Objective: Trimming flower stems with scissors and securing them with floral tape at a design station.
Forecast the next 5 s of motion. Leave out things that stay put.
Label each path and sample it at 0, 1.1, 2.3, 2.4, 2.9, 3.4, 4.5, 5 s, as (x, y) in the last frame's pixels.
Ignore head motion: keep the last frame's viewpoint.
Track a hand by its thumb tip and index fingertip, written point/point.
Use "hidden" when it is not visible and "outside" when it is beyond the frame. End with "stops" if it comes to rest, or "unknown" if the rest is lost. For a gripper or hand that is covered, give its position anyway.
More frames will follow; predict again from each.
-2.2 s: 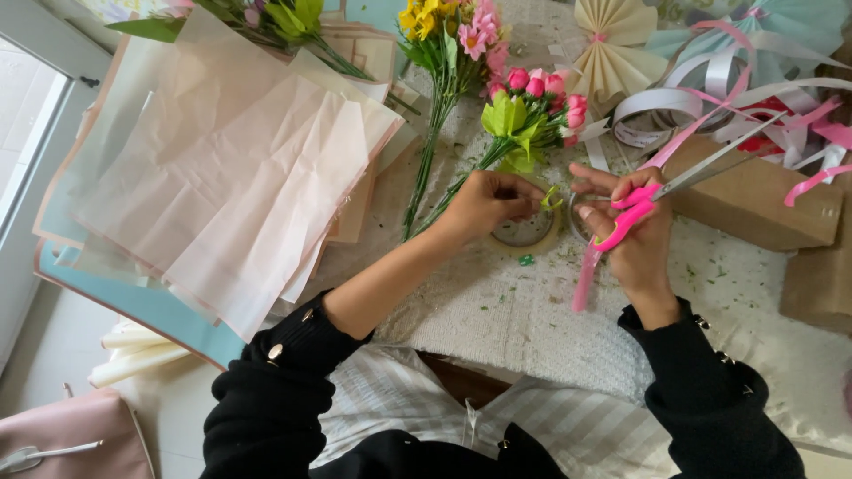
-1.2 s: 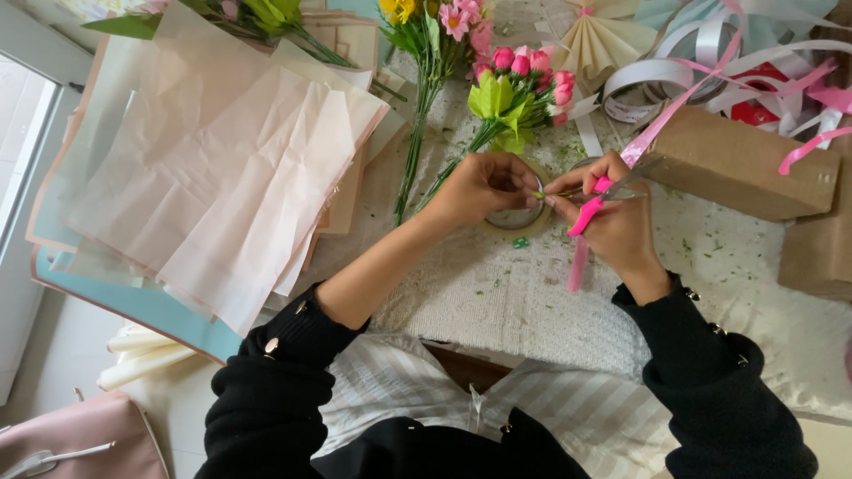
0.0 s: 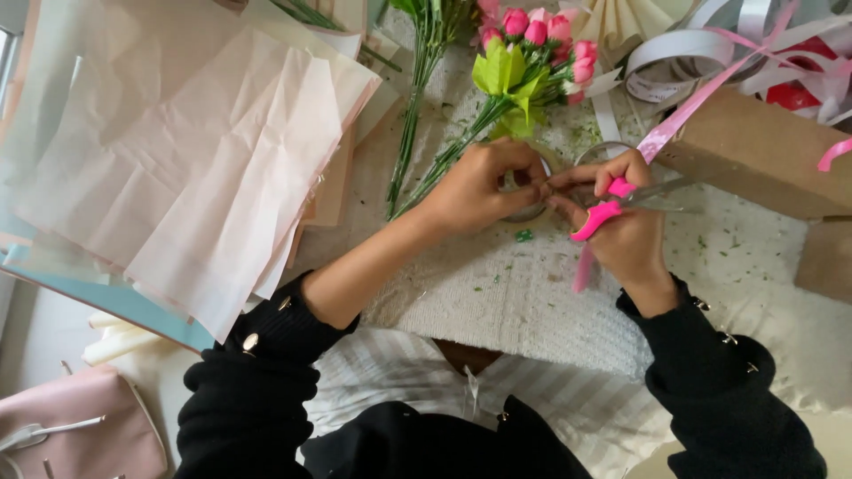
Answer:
pink-handled scissors: (628, 202) (661, 206) (650, 198) (643, 190) (633, 175) (656, 149) (569, 196) (617, 185)
small green leaf sprig: (545, 188) (554, 185) (563, 183) (560, 183) (557, 185) (560, 169) (551, 168) (556, 176)
left hand: (542, 188)/(542, 188) (550, 178)/(548, 196) (550, 178)/(546, 193) (553, 179)/(547, 191) (546, 189)/(541, 195) (544, 170)/(540, 179) (540, 160)/(539, 155) (540, 169)/(543, 164)
right hand: (542, 193)/(597, 193) (553, 192)/(610, 189) (550, 187)/(605, 187) (547, 187)/(600, 185) (545, 197)/(594, 189) (578, 169)/(616, 168) (518, 236)/(545, 147) (541, 220)/(563, 154)

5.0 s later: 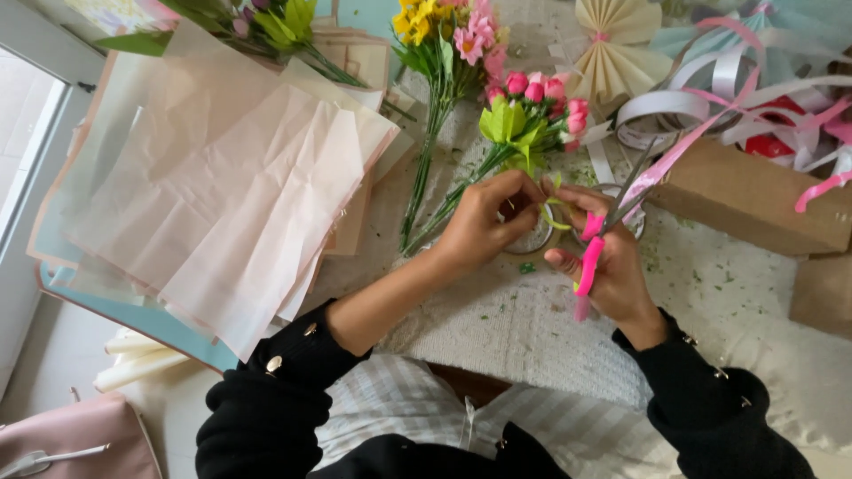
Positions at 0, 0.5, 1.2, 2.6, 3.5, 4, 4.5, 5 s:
pink-handled scissors: (607, 222) (643, 226) (679, 199) (553, 216) (555, 216) stops
small green leaf sprig: (552, 213) (559, 218) hidden (524, 191) (530, 193) (528, 192) stops
left hand: (538, 207)/(540, 202) (542, 204)/(543, 207) (514, 218)/(504, 212) (529, 185)/(525, 193) (534, 192)/(525, 161) (533, 193)/(529, 150) (527, 192)/(533, 150) (523, 188)/(523, 159)
right hand: (540, 252)/(558, 194) (550, 237)/(603, 214) (592, 198)/(632, 200) (528, 256)/(565, 237) (522, 263)/(565, 241) (521, 263)/(559, 235) (525, 258)/(555, 221) (527, 258)/(558, 223)

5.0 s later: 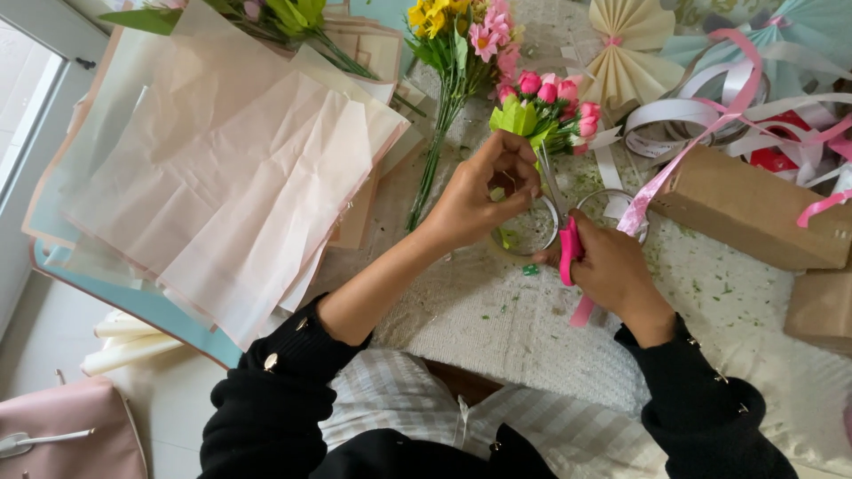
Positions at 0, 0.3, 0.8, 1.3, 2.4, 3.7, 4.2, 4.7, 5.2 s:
pink-handled scissors: (562, 213) (557, 216) (557, 214) (557, 219) (562, 229) (612, 201) (560, 223) (560, 222) (567, 216)
small green leaf sprig: (534, 189) (533, 185) (535, 188) (534, 185) (534, 196) (534, 200) (543, 197) stops
left hand: (531, 190)/(534, 160) (536, 191)/(535, 160) (537, 190)/(533, 158) (536, 187)/(528, 152) (532, 200)/(540, 164) (535, 194)/(537, 192) (536, 203)/(545, 188) (540, 203)/(545, 201) (544, 207)/(539, 201)
right hand: (529, 260)/(561, 225) (523, 274)/(557, 234) (534, 259)/(561, 231) (529, 270)/(565, 245) (535, 288)/(562, 260) (558, 244)/(586, 203) (531, 268)/(565, 219) (556, 257)/(564, 233) (541, 249)/(583, 241)

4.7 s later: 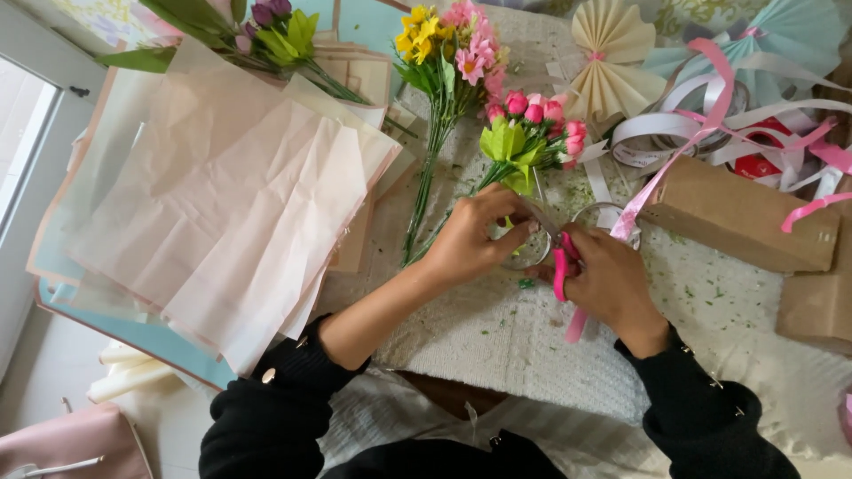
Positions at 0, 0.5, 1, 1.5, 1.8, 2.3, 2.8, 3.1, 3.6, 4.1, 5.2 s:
small green leaf sprig: (535, 222) (539, 223) (537, 219) (534, 221) (535, 220) (534, 222) (533, 221) (523, 210) (529, 211) (526, 219) (520, 211)
left hand: (534, 223)/(538, 221) (538, 227)/(532, 221) (535, 221)/(539, 218) (536, 225)/(532, 219) (537, 221)/(536, 218) (537, 227)/(531, 223) (533, 223)/(536, 220) (528, 212)/(530, 208) (530, 215)/(530, 212) (529, 223)/(528, 224) (524, 210)/(510, 177)
right hand: (553, 270)/(559, 246) (538, 265)/(578, 255) (525, 289)/(561, 251) (525, 285)/(556, 250) (522, 295)/(552, 263) (524, 288)/(555, 261) (524, 294)/(560, 260) (528, 278)/(569, 250) (526, 282)/(564, 244) (521, 290)/(557, 252) (520, 299)/(553, 266)

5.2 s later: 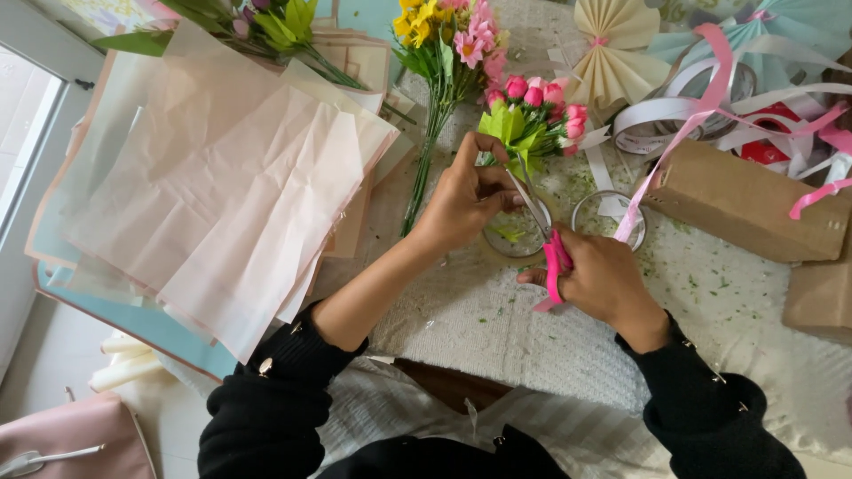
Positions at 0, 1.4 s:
small green leaf sprig: (516, 196) (511, 173)
left hand: (520, 195)/(506, 160) (508, 175)/(524, 162)
right hand: (518, 287)/(552, 255) (519, 263)/(570, 254)

